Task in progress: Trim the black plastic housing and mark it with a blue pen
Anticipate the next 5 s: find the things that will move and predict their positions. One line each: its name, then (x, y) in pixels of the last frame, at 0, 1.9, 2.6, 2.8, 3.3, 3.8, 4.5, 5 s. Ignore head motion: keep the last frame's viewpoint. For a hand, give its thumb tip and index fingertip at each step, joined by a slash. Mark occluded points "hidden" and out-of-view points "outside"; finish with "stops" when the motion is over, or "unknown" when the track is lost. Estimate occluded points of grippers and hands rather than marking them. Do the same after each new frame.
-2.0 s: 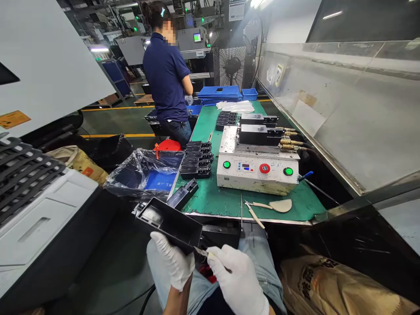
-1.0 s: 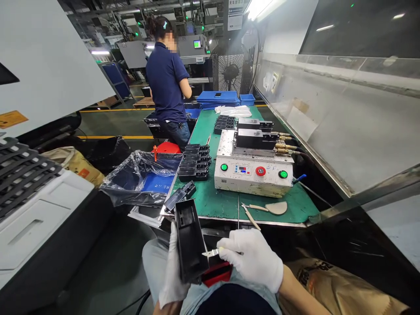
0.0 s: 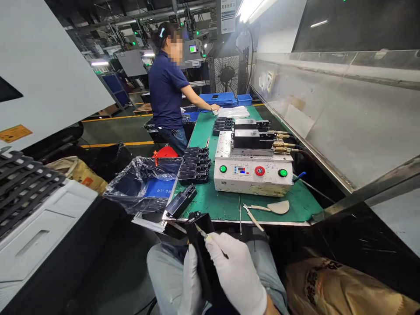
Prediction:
black plastic housing: hidden (207, 260) (209, 268) (208, 265) (204, 248) (201, 238) (214, 254) (207, 225)
metal trimming knife: (206, 236) (215, 223) (214, 220) (211, 228) (208, 255) (213, 272) (213, 229) (211, 232)
right hand: (210, 239)/(208, 257) (218, 222)/(219, 239) (213, 216)/(227, 233) (211, 225)/(226, 240) (210, 253)/(226, 264) (214, 262)/(230, 276) (214, 224)/(232, 238) unknown

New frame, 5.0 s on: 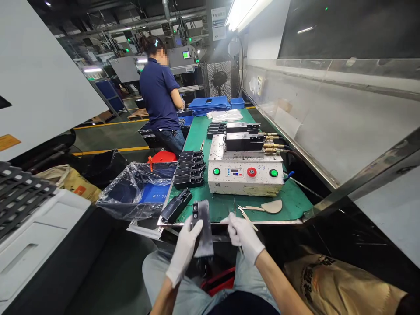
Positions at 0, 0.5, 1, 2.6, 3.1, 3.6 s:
black plastic housing: (203, 227) (198, 208) stops
black plastic housing: (176, 206) (174, 207) (158, 219) hidden (189, 247) (200, 266)
metal trimming knife: (208, 234) (206, 237) (204, 240) (207, 258) (210, 249) (214, 197)
left hand: (201, 218)/(200, 214) (193, 198)/(187, 194) (149, 218)/(157, 210) unknown

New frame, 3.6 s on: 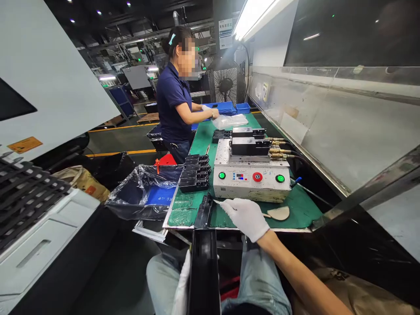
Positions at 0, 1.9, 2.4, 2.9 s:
metal trimming knife: (219, 202) (205, 223) stops
left hand: (195, 254)/(202, 250) (187, 240)/(201, 243) (191, 239)/(200, 245) (192, 238)/(204, 244)
right hand: (221, 210)/(226, 221) (207, 220)/(219, 239) (206, 221)/(222, 238) (207, 220)/(222, 236)

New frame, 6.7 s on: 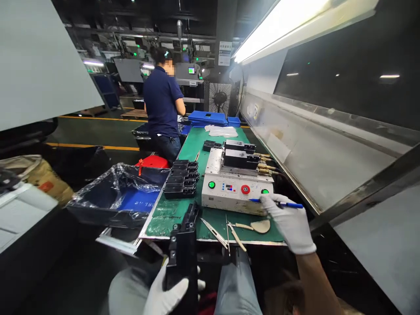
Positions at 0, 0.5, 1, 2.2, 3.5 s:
black plastic housing: (183, 271) (196, 282) (202, 282) (202, 279) (182, 244)
blue marker pen: (278, 204) (235, 223) (226, 226) (231, 251) outside
left hand: (198, 276)/(192, 269) (202, 292)/(196, 272) (205, 304)/(201, 270) (207, 291)/(201, 264) (186, 232)/(181, 228)
right hand: (261, 194)/(258, 202) (221, 213)/(220, 226) (210, 220)/(209, 233) (211, 243)/(212, 258) (199, 307)/(186, 301)

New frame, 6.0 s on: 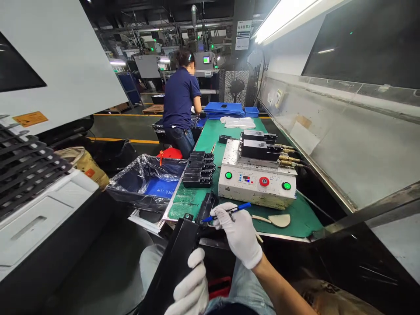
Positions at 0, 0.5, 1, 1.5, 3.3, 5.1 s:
black plastic housing: (207, 208) (207, 208) (207, 208) (207, 208) (181, 212) hidden
black plastic housing: hidden (180, 266) (192, 211) (197, 190) (192, 190) (192, 190)
blue marker pen: (227, 213) (223, 209) (260, 221) (272, 242) (227, 282) (231, 211)
right hand: (218, 209)/(213, 215) (215, 203)/(208, 209) (255, 217)/(246, 222) (264, 235)/(260, 247) (217, 272)/(206, 261) (220, 207)/(214, 213)

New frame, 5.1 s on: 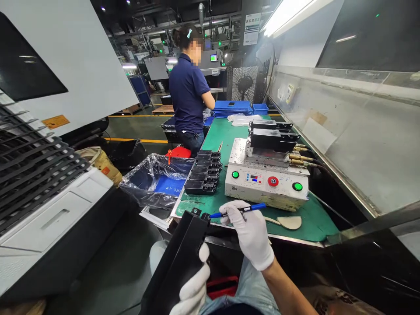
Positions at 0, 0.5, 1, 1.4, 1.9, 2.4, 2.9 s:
black plastic housing: hidden hidden (205, 260) (214, 259) (223, 262) stops
blue marker pen: (238, 211) (234, 204) (250, 205) (248, 212) (242, 210) (241, 226) (245, 240)
right hand: (227, 207)/(221, 212) (225, 197)/(216, 206) (240, 200)/(230, 208) (239, 207)/(234, 218) (234, 205)/(229, 214) (229, 223)/(225, 229) (231, 235)/(225, 245)

